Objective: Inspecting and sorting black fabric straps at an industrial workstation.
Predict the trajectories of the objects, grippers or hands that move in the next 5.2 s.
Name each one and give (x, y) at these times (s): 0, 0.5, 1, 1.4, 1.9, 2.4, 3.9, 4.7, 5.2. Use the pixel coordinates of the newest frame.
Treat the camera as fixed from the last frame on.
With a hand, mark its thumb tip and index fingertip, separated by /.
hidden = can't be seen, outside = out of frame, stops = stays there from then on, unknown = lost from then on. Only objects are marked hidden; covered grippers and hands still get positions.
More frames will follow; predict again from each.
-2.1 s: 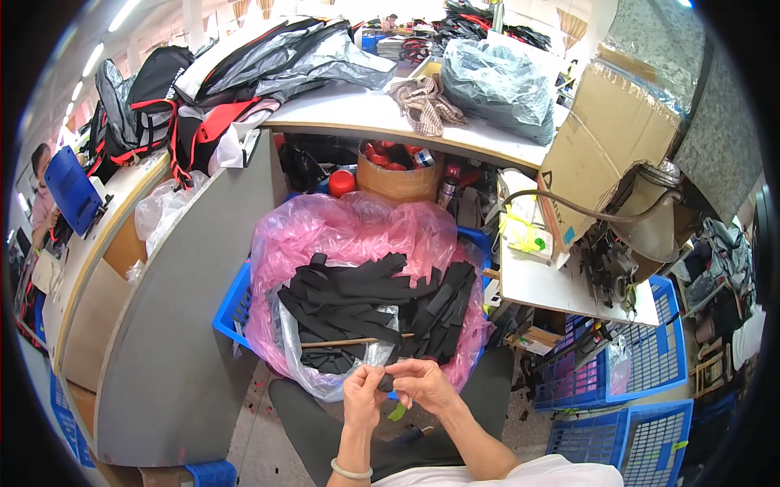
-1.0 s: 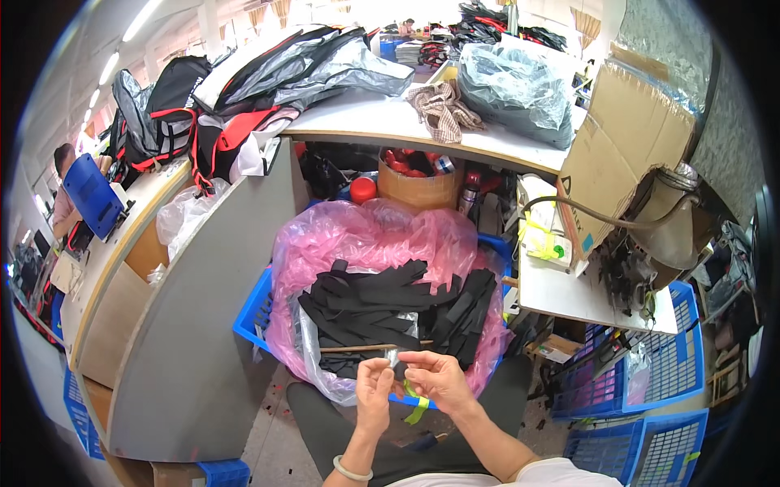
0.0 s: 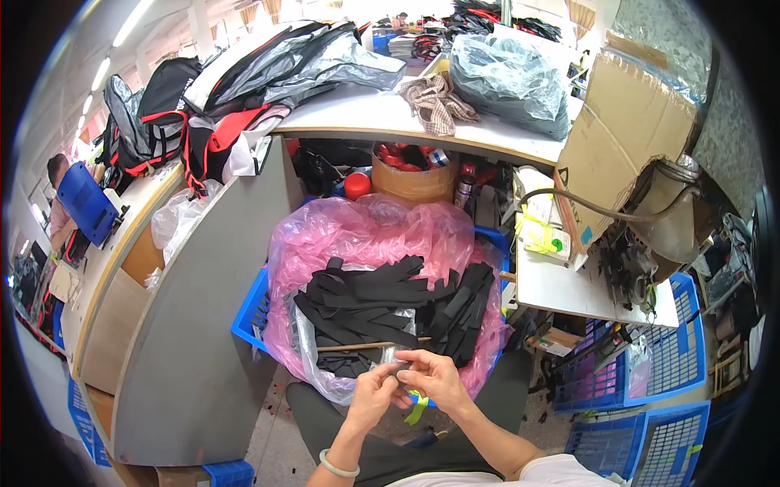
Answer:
black fabric sleeve: (401, 369) (403, 364) (406, 368) (401, 366) (403, 373) (386, 390) (370, 374) (362, 377) (367, 381)
left hand: (393, 377)/(402, 368) (396, 374)/(405, 367) (399, 382)/(404, 367) (393, 383)/(399, 368) (378, 383)/(393, 368) (378, 364)/(383, 357) (372, 352)/(390, 364) (348, 348)/(354, 356) (364, 361)/(366, 363)
right hand: (402, 377)/(399, 358) (419, 356)/(422, 345) (417, 357)/(422, 352) (416, 360)/(415, 355) (408, 375)/(401, 376) (385, 404)/(396, 408) (373, 381)/(374, 383) (373, 385)/(373, 378) (366, 401)/(363, 387)

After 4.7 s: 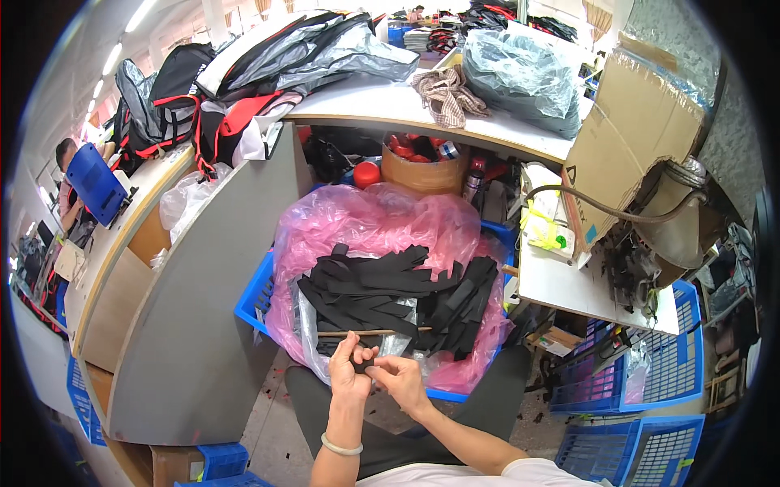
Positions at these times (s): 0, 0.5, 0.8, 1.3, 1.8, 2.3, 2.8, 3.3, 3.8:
black fabric sleeve: (362, 364) (367, 368) (351, 367) (334, 360) (305, 350) (306, 353) (310, 340) (278, 301) (270, 234)
wooden stick: (372, 332) (372, 332) (372, 332) (374, 336) (404, 373) (386, 389) (362, 384) (354, 369) (350, 306)
left hand: (349, 334)/(355, 343) (365, 348)/(367, 350) (350, 338)/(353, 358) (328, 339)/(331, 352) (288, 330)/(303, 344) (289, 330)/(306, 348) (300, 306)/(302, 337) (314, 310)/(323, 345) (249, 302)/(298, 278)
right hand: (372, 372)/(373, 365) (364, 389)/(362, 374) (367, 389)/(360, 376) (431, 334)/(431, 324) (474, 401)/(469, 411) (462, 412)/(455, 408) (417, 414)/(402, 402) (389, 397)/(376, 385) (416, 369)/(404, 353)

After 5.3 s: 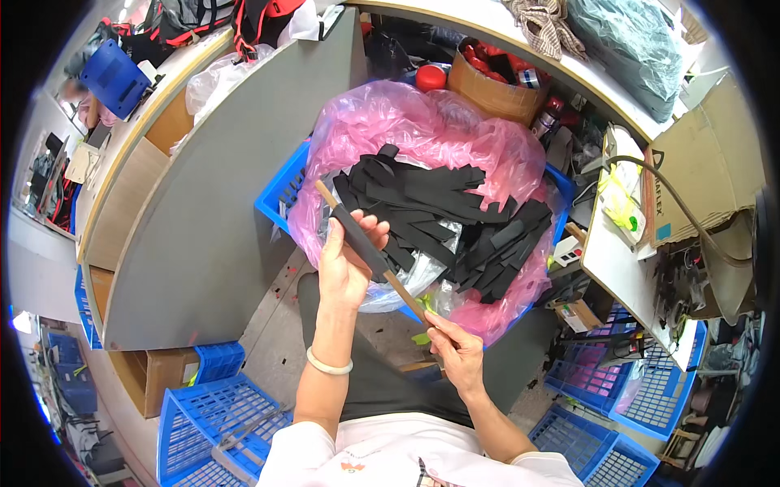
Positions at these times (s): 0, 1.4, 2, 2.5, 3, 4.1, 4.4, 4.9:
black fabric sleeve: (360, 241) (405, 317) (344, 310) (328, 276) (370, 294) (364, 282) (365, 280) (369, 271)
wooden stick: (390, 276) (400, 259) stops
long black strap: hidden hidden hidden (378, 242) (402, 265) (429, 314) (409, 303) (403, 304)
left hand: (331, 219)/(358, 215) (405, 329)/(412, 330) (342, 291)/(352, 291) (340, 257)/(344, 252) (379, 263)/(379, 272) (374, 262)/(370, 263) (375, 261)/(370, 260) (398, 269)/(382, 259)
right hand: (433, 334)/(432, 314) (399, 286)/(404, 291) (404, 256)/(405, 251) (373, 232)/(372, 226) (413, 284)/(420, 270) (412, 316)/(418, 312) (411, 316)/(415, 310) (403, 324)/(404, 314)

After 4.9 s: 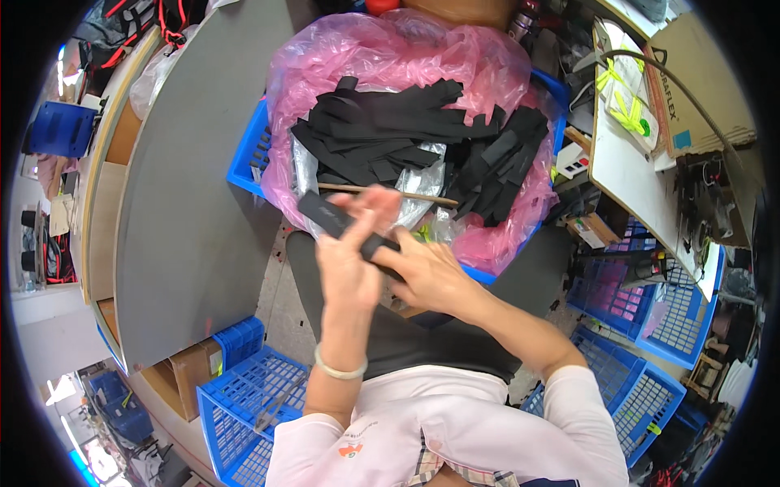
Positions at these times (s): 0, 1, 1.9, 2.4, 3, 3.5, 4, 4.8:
black fabric sleeve: (335, 222) (362, 230) (415, 263) (423, 303) (396, 251) (412, 244) (441, 262) (470, 229)
long black strap: (383, 250) (339, 205) (424, 258) (418, 244) (370, 223) (398, 222) (445, 216) (477, 206)
left hand: (367, 212)/(348, 204) (385, 211)/(396, 200) (449, 259)/(451, 244) (437, 257)/(457, 258) (356, 202)/(392, 212) (400, 199)/(429, 209) (461, 264)/(471, 269) (470, 242)/(472, 247)
right hand: (389, 272)/(388, 260) (383, 274)/(385, 253) (458, 276)/(460, 242) (426, 174)/(420, 175) (418, 270)/(423, 274) (426, 262)/(432, 269) (445, 178)/(464, 203) (472, 187)/(475, 195)

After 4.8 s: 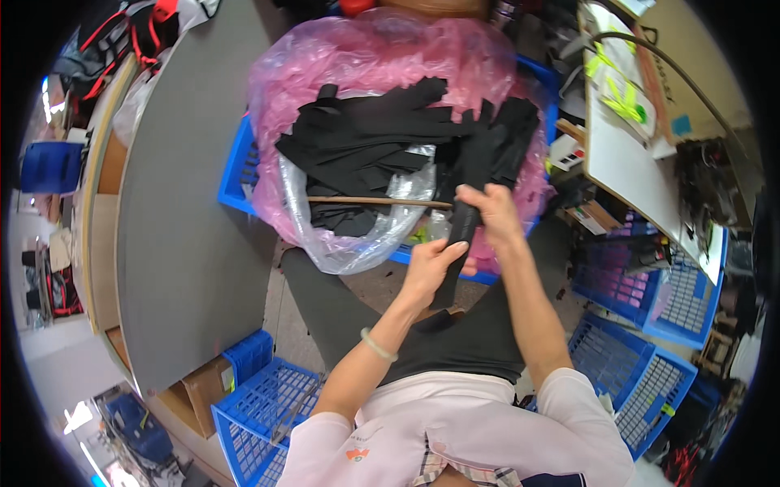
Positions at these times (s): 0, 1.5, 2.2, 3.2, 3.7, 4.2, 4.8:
black fabric sleeve: hidden (357, 228) (372, 238) (413, 240) (423, 258) (414, 258) (402, 217)
left hand: (463, 247)/(466, 252) (357, 235)/(362, 231) (385, 246)/(387, 234) (407, 251)/(405, 248) (414, 263)/(413, 250) (407, 250)/(408, 246) (414, 240)/(418, 238)
right hand: (460, 190)/(464, 197) (383, 260)/(385, 249) (420, 261)/(419, 238) (457, 246)/(450, 234) (436, 263)/(436, 256) (430, 259)/(426, 254) (432, 238)/(434, 220)

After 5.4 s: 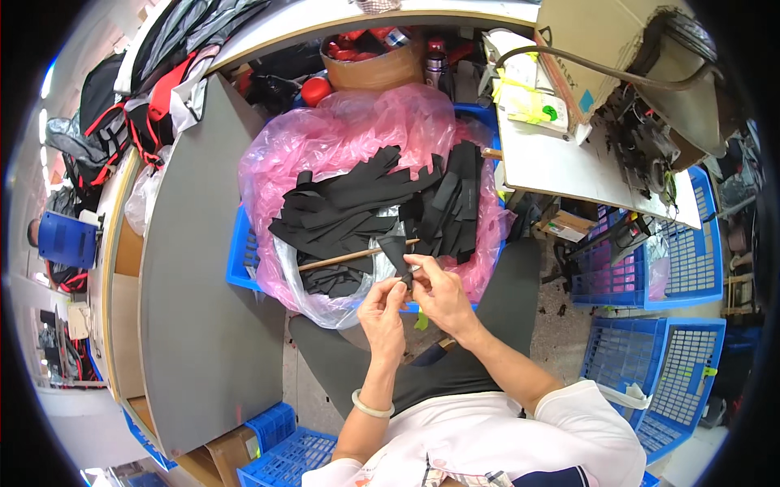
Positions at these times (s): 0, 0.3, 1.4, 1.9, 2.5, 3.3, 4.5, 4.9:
black fabric sleeve: (396, 257) (394, 260) (377, 280) (389, 272) (389, 277) (390, 307) (394, 296) (415, 285)
left hand: (403, 287)/(404, 282) (392, 284)/(398, 285) (381, 298)/(385, 304) (387, 291)/(389, 297) (366, 283)/(389, 280) (373, 300)/(379, 292) (396, 295)/(401, 294) (396, 297)/(401, 280)
right hand: (418, 283)/(412, 262) (415, 280)/(422, 261) (403, 296)/(406, 275) (411, 282)/(422, 267) (399, 297)/(403, 277) (398, 295)/(397, 287) (400, 295)/(396, 282) (437, 269)/(441, 259)

